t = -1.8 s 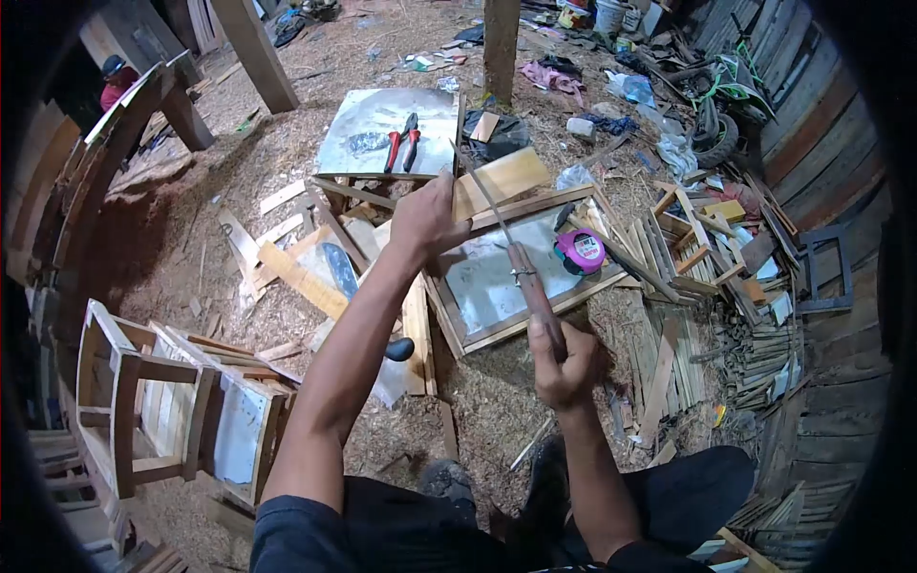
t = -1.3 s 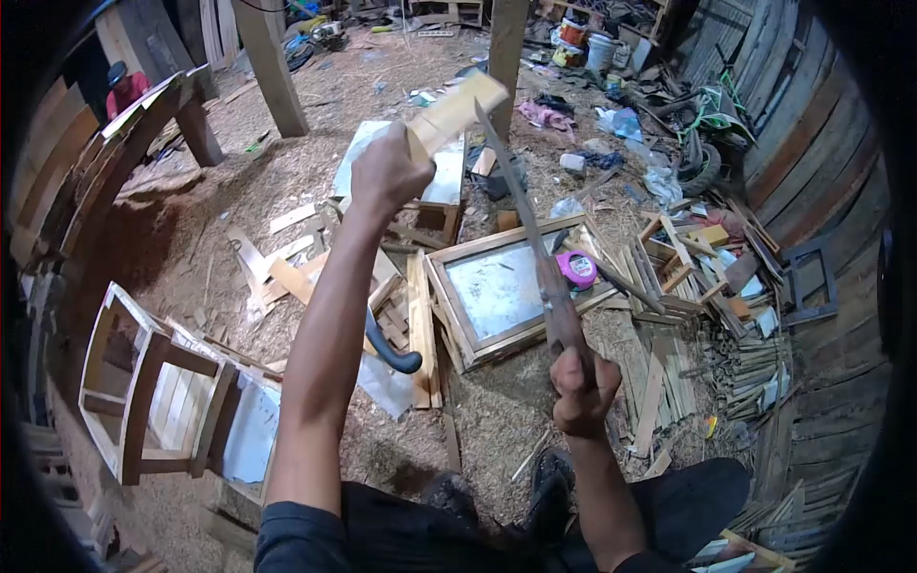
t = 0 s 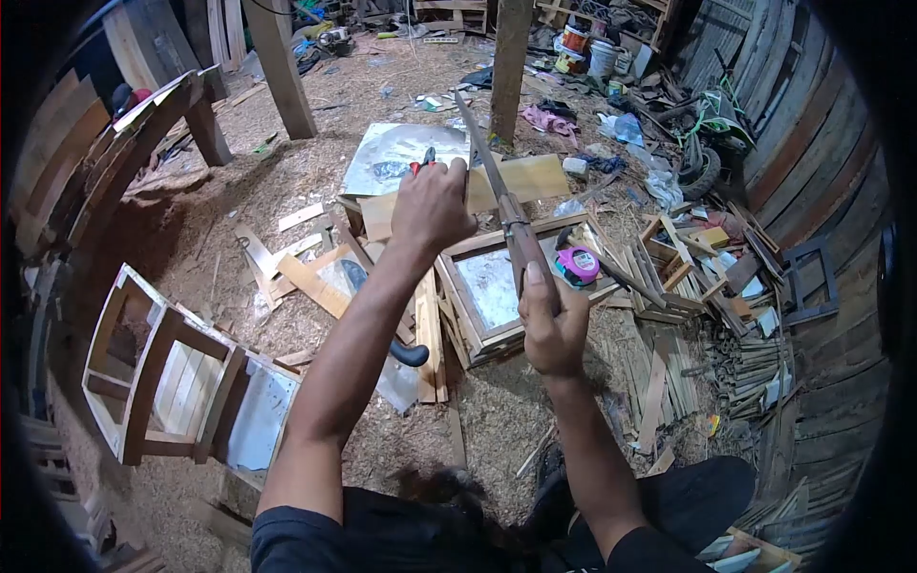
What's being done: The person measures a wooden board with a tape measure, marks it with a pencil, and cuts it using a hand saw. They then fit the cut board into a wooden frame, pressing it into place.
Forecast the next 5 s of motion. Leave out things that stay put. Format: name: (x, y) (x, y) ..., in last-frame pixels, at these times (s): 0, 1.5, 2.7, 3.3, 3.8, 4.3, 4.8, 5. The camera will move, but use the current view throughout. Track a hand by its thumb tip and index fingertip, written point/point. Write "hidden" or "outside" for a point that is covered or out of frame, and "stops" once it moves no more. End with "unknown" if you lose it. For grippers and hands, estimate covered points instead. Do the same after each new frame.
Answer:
hand saw with brown handle: (510, 218) (523, 262) (538, 253) (506, 258) stops
thin light wooden board: (466, 192) (464, 179) (450, 232) (465, 240) (433, 112) (327, 180) hidden (77, 432)
left hand: (460, 202)/(455, 183) (457, 193)/(452, 172) (453, 250)/(456, 215) (481, 237)/(492, 225) (356, 134)/(325, 107) (226, 235)/(227, 231) unknown
right hand: (534, 276)/(525, 314) (546, 334)/(536, 366) (547, 297)/(545, 319) (509, 208)/(508, 209) (513, 108)/(505, 115) (442, 154)/(426, 165) unknown

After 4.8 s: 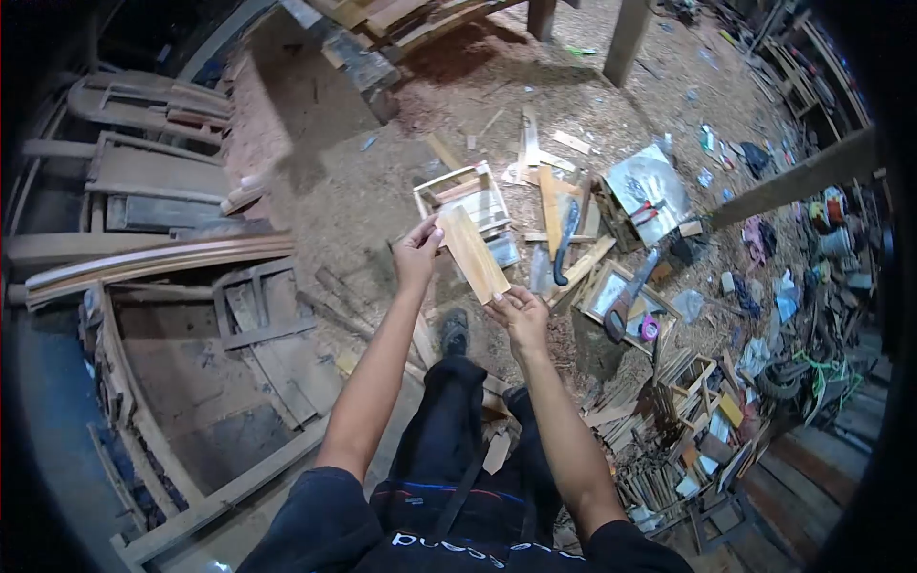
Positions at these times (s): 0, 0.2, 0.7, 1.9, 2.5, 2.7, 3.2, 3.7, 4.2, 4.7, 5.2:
thin light wooden board: (473, 255) (440, 244) (430, 217) (435, 217) (434, 216) (434, 216) (435, 216) (437, 215) (442, 238) (456, 233) (457, 232)
left hand: (436, 229)/(431, 215) (416, 214)/(416, 208) (412, 193)/(412, 190) (415, 195)/(417, 191) (414, 192)/(417, 188) (414, 192)/(417, 189) (415, 191)/(417, 187) (419, 193)/(422, 191) (412, 229)/(413, 226) (424, 234)/(424, 230) (423, 237)/(423, 232)
right hand: (496, 294)/(500, 285) (452, 281)/(456, 279) (440, 248)/(440, 251) (447, 250)/(447, 254) (436, 251)/(442, 253) (436, 249)/(443, 251) (438, 250)/(440, 252) (441, 251)/(442, 252) (465, 262)/(469, 260) (490, 245)/(495, 243) (488, 245)/(492, 243)

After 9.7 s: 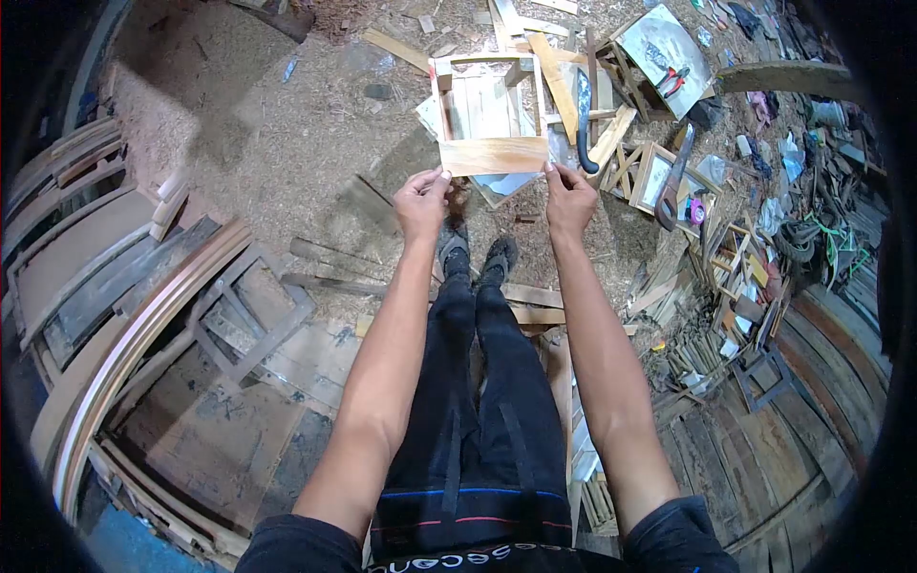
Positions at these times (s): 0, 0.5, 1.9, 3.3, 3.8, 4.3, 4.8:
left hand: (446, 173)/(441, 167) (445, 172)/(443, 167) (777, 312)/(776, 286) (747, 146)/(741, 140) (655, 61)/(653, 56) stops
right hand: (550, 164)/(553, 165) (551, 162)/(552, 165) (782, 380)/(789, 359) (769, 169)/(769, 162) (670, 68)/(663, 62) (654, 61)/(651, 57) (661, 65)/(662, 63)

